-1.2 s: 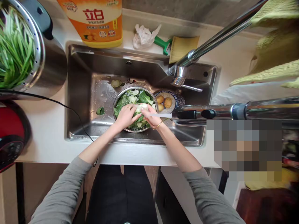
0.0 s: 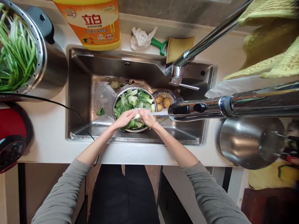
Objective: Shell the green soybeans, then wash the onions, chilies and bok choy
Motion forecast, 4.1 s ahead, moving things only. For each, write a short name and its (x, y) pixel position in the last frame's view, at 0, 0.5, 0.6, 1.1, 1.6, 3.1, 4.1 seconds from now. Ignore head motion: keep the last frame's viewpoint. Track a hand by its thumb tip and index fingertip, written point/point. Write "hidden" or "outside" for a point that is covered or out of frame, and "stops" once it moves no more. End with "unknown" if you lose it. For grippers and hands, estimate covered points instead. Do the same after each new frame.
left hand: (138, 112)/(137, 117) (131, 102)/(131, 108) (130, 105)/(130, 106) (126, 112)/(127, 107) (134, 112)/(132, 100) (142, 118)/(145, 101) (142, 120)/(140, 106)

